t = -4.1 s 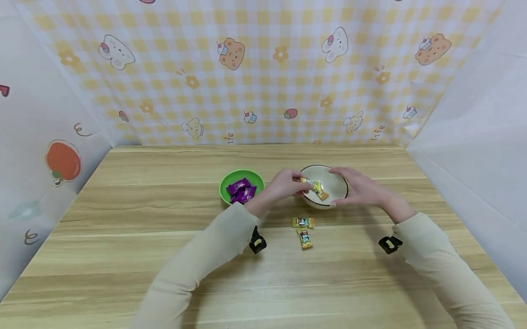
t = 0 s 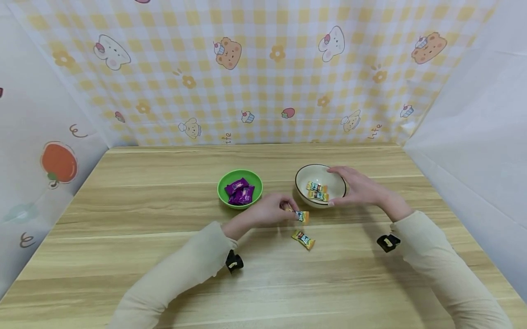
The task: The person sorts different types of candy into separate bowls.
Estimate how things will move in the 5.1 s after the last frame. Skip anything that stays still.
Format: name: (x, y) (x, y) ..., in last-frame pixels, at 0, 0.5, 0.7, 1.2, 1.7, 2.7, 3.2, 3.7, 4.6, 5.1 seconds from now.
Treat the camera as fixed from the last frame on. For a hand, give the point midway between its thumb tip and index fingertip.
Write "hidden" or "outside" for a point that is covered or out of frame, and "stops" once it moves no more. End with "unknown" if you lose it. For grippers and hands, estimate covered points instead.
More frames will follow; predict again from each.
yellow wrapped candy: (301, 216) (305, 195) (308, 191) (313, 186) (318, 188) stops
left hand: (295, 217) (300, 197) (302, 192) (309, 186) (307, 186) (301, 234) (302, 237) (300, 240) (299, 246) (296, 239)

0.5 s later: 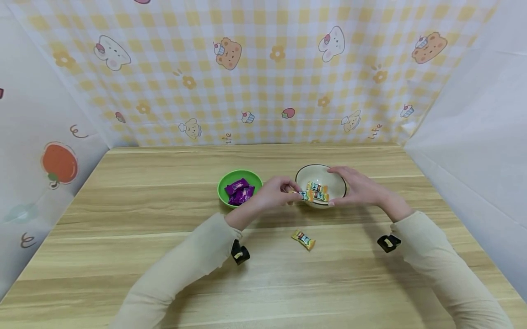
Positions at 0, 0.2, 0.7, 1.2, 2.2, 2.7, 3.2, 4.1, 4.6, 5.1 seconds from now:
yellow wrapped candy: (306, 196) (308, 191) (313, 187) (318, 188) stops
yellow wrapped candy: (303, 239) (303, 239) (303, 239) (303, 239) (303, 239) (305, 239) (305, 237) (304, 245) (302, 239) (302, 209)
left hand: (300, 197) (302, 192) (309, 187) (307, 187) (301, 234) (302, 237) (300, 241) (299, 246) (296, 239) (297, 210)

